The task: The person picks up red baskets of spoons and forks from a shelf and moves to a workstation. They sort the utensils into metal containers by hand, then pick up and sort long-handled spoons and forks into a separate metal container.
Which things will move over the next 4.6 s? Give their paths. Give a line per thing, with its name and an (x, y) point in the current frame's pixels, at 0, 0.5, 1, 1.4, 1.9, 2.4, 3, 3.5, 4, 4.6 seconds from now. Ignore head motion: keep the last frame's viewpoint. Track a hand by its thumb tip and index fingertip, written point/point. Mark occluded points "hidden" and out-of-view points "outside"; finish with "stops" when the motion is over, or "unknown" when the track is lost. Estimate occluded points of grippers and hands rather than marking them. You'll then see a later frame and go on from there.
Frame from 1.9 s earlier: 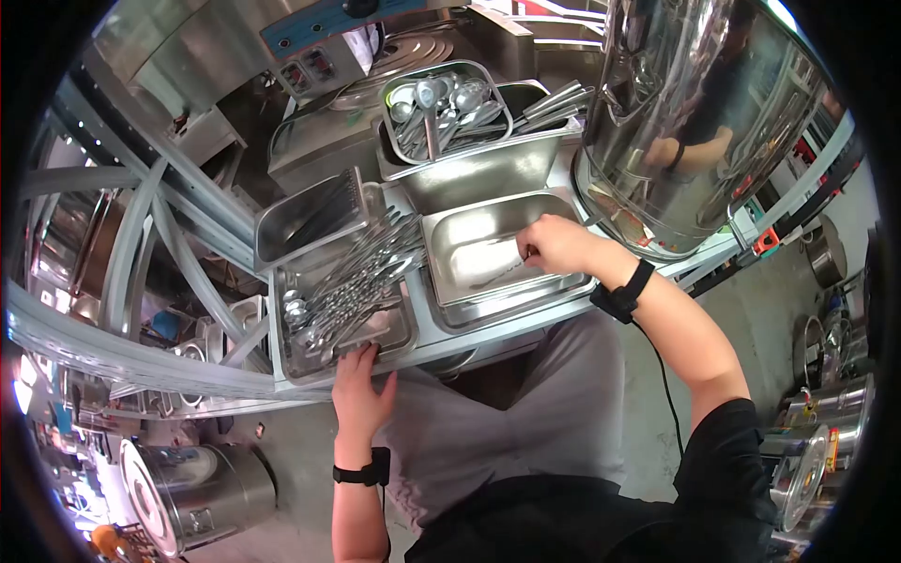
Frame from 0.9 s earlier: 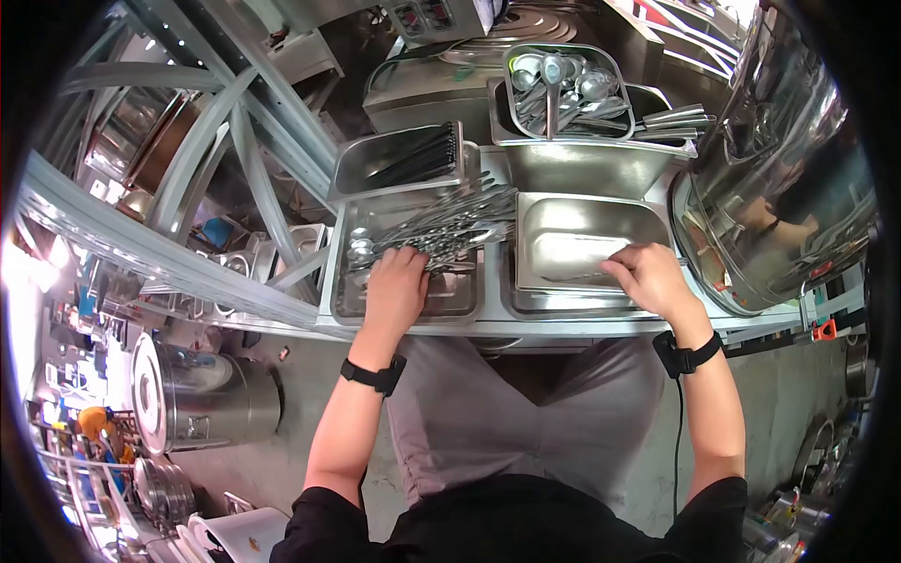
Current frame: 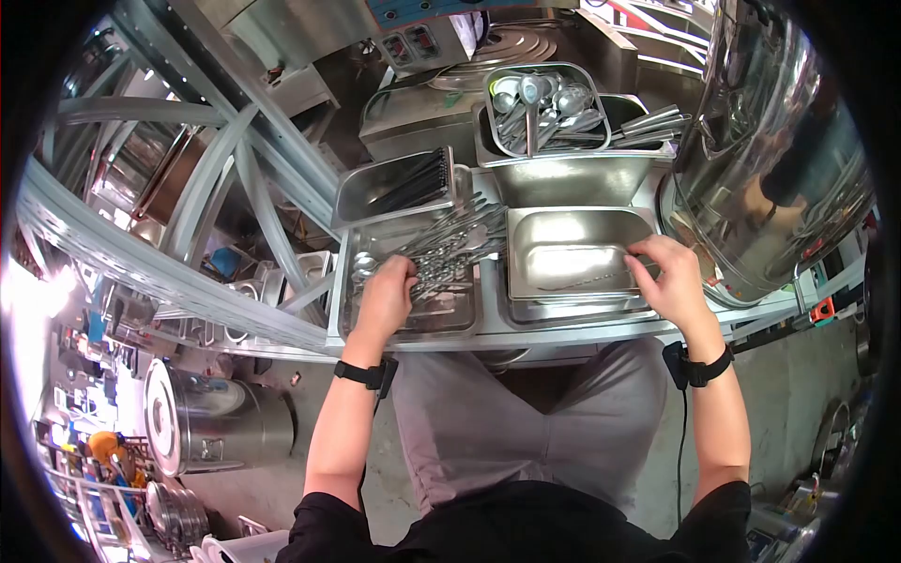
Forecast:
twisted steel bar spoon with fork end: (439, 267) (452, 257) (648, 218) (600, 272) (585, 252) (531, 196) (567, 235) (594, 282) (601, 284) (589, 290)
left hand: (411, 279)/(409, 273) (420, 273)/(422, 262) (556, 292)/(557, 263) (545, 318)/(547, 291) (565, 268)/(563, 247) (555, 181)/(568, 190) (600, 221)/(611, 229) (548, 305)/(547, 284) (541, 311)/(543, 291) (542, 309)/(541, 288)
right hand: (633, 260)/(636, 253) (617, 260)/(619, 236) (723, 234)/(716, 237) (663, 253)/(662, 250) (690, 246)/(681, 246) (690, 257)/(688, 242) (670, 272)/(670, 253) (662, 267)/(663, 264) (656, 255)/(660, 251) (643, 264)/(641, 256)

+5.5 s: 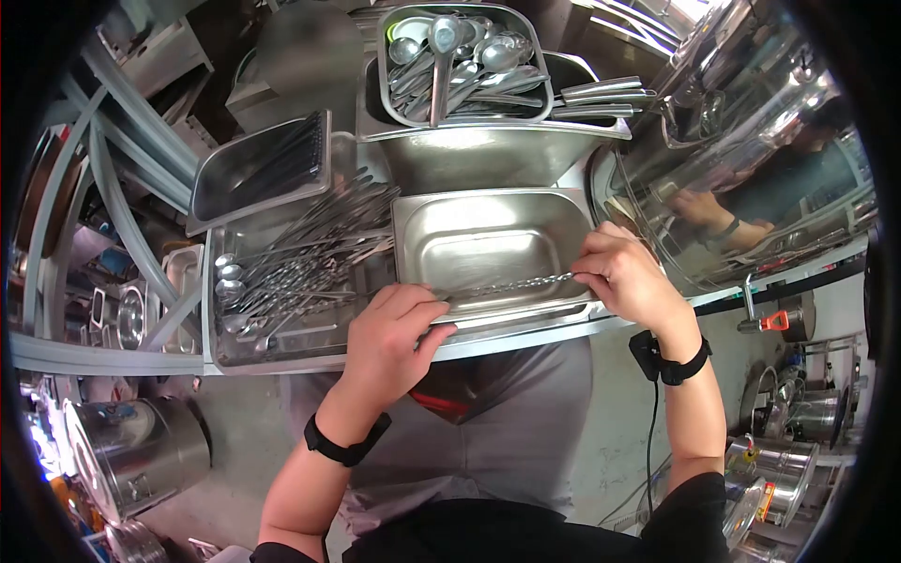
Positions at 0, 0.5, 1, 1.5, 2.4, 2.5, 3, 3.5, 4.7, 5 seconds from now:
twisted steel bar spoon with fork end: hidden hidden hidden (321, 298) (406, 235) (502, 245) (591, 264) (545, 250) (533, 275) (524, 280)
left hand: (448, 330)/(443, 310) (449, 330)/(442, 311) (447, 330)/(441, 313) (304, 317)/(303, 303) (362, 277)/(366, 268) (436, 265)/(442, 255) (467, 317)/(462, 286) (447, 328)/(441, 309) stops
right hand: (582, 280)/(579, 272) (592, 286)/(580, 275) (558, 286)/(557, 270) (539, 288)/(539, 280) (580, 239)/(574, 220) (629, 250)/(606, 242) (667, 239)/(652, 258) (627, 214)/(621, 234) (618, 240)/(629, 241) (592, 280)/(601, 248)

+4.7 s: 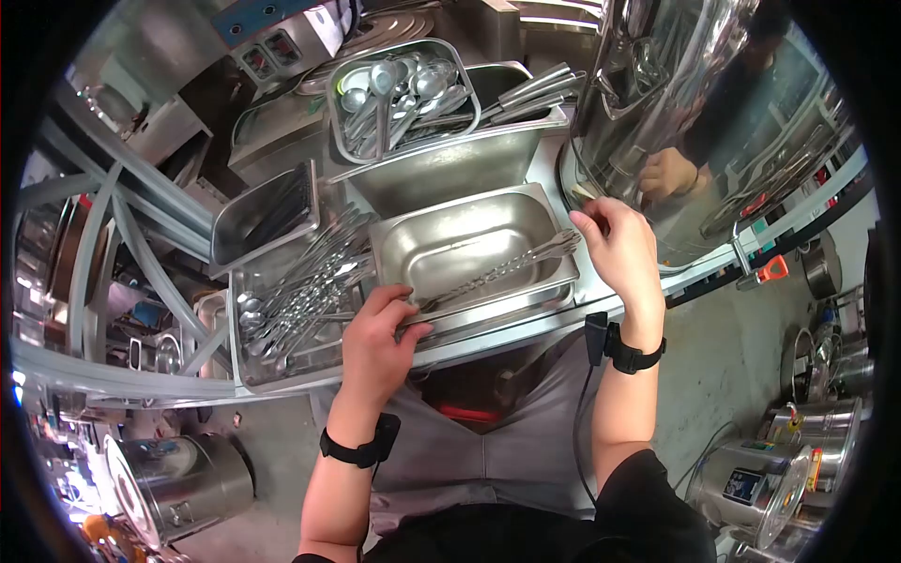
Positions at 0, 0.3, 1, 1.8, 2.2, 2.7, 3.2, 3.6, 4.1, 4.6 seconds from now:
twisted steel bar spoon with fork end: (496, 269) (490, 274) (497, 276) (498, 263) (502, 259) (494, 259) (509, 238) (499, 261) (501, 264) (504, 257)
right hand: (572, 220)/(588, 219) (558, 264)/(562, 233) (566, 273)/(562, 246) (563, 237)/(563, 232) (579, 220)/(581, 225) (553, 231)/(555, 228) (568, 234)/(560, 224) (557, 250)/(546, 235) (564, 255)/(562, 235) (563, 249)/(558, 232)

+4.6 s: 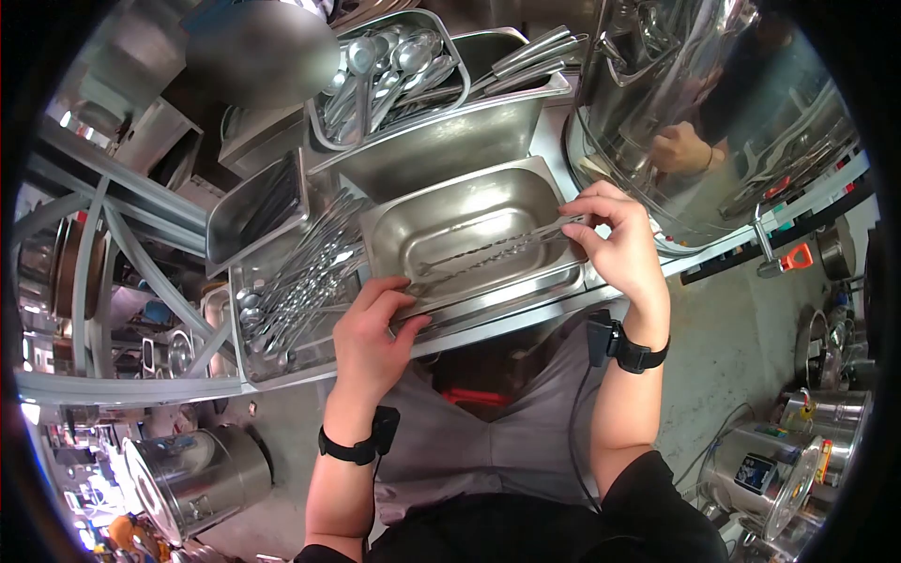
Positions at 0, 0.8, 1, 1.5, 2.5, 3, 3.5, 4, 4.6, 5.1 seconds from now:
right hand: (569, 232)/(564, 213) (587, 216)/(583, 203) (580, 231)/(573, 218) (581, 235)/(578, 227) (577, 249)/(575, 230) (578, 252)/(577, 227) (578, 254)/(580, 235) (579, 249)/(577, 229) (581, 223)/(578, 206) (577, 224)/(576, 209)

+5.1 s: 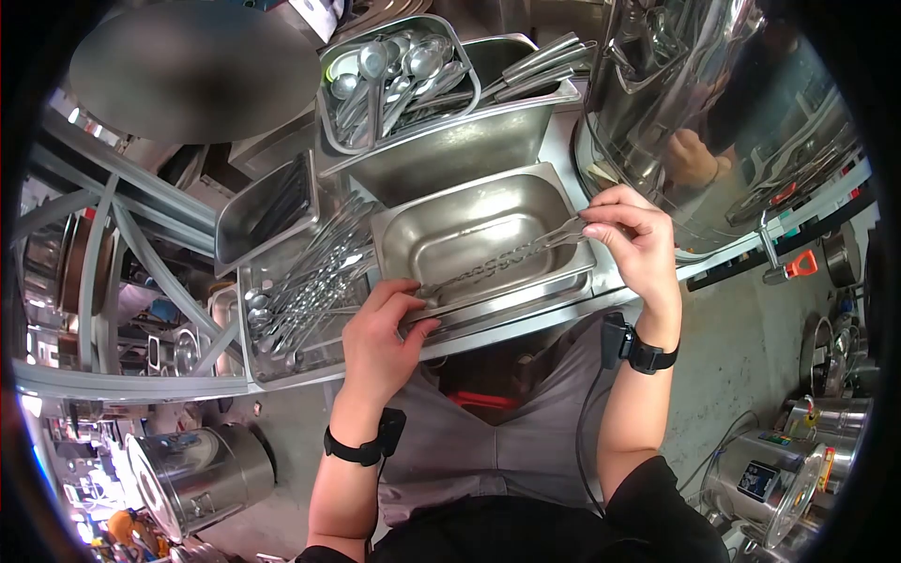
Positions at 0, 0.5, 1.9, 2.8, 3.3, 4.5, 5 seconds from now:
long steel bar spoon: hidden hidden (324, 301) (443, 286) (539, 220) (504, 224) (504, 224)
left hand: (428, 323)/(417, 306) (429, 322)/(417, 307) (280, 346)/(280, 342) (367, 332)/(370, 327) (412, 332)/(402, 297) (303, 338)/(294, 325) (266, 338)/(265, 333)
right hand: (585, 230)/(584, 215) (581, 223)/(588, 218) (600, 210)/(607, 205) (583, 231)/(567, 215) (653, 187)/(638, 187) (598, 184)/(632, 165) (610, 186)/(623, 165)

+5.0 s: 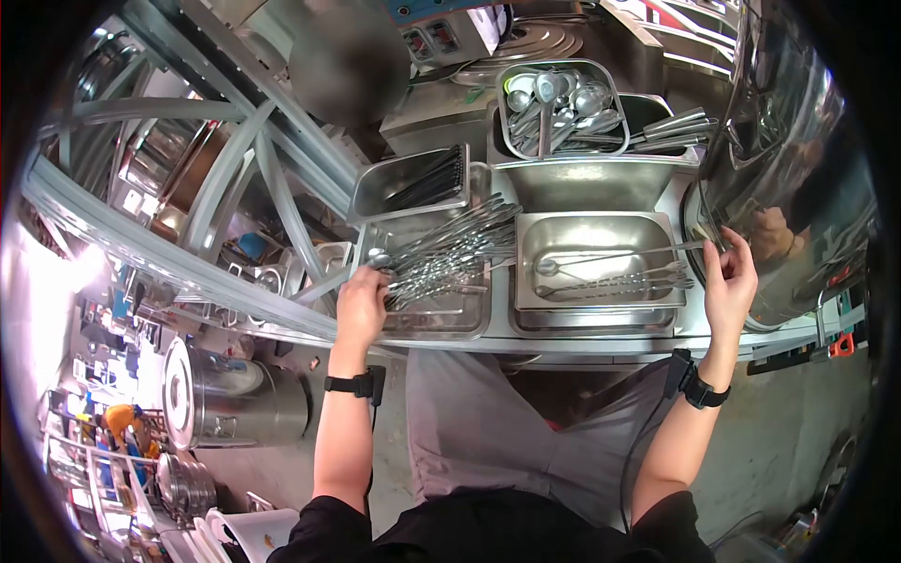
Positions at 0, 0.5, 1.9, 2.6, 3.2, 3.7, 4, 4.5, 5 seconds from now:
twisted steel bar spoon with fork end: (443, 267) (447, 259) (636, 271) (638, 277) (630, 284) (630, 284) (630, 284) (630, 284) hidden
twisted steel bar spoon with fork end: hidden hidden hidden hidden hidden (459, 281) (442, 284) (505, 279) (647, 281)
left hand: (383, 290)/(384, 285) (354, 290)/(353, 286) (529, 327)/(536, 295) (530, 326)/(536, 294) (488, 312)/(490, 289) (423, 302)/(424, 295) (396, 299)/(403, 294) (434, 301)/(443, 295) (548, 302)/(552, 272)
right hand: (709, 242)/(721, 228) (697, 244)/(700, 234) (721, 242)/(712, 250) (730, 251)/(723, 262) (735, 262)/(738, 270) (712, 255)/(717, 263) (712, 256)/(717, 266) (690, 261)/(688, 259) (740, 253)/(731, 274)

